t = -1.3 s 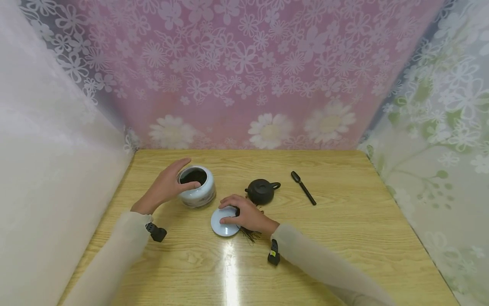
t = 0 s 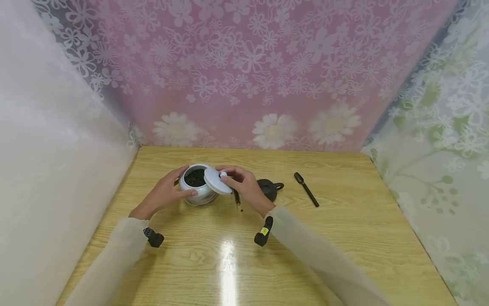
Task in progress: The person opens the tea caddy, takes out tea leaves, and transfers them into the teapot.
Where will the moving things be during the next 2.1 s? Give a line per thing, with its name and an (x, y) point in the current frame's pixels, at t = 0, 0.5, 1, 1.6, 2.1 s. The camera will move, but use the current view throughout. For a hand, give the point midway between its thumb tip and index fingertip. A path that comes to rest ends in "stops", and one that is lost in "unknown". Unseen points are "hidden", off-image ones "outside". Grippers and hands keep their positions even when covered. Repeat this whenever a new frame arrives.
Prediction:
white tea caddy lid with dark tassel: (218, 181) (203, 171) (195, 174) stops
right hand: (225, 176) (211, 166) (201, 169) (197, 169) (192, 169)

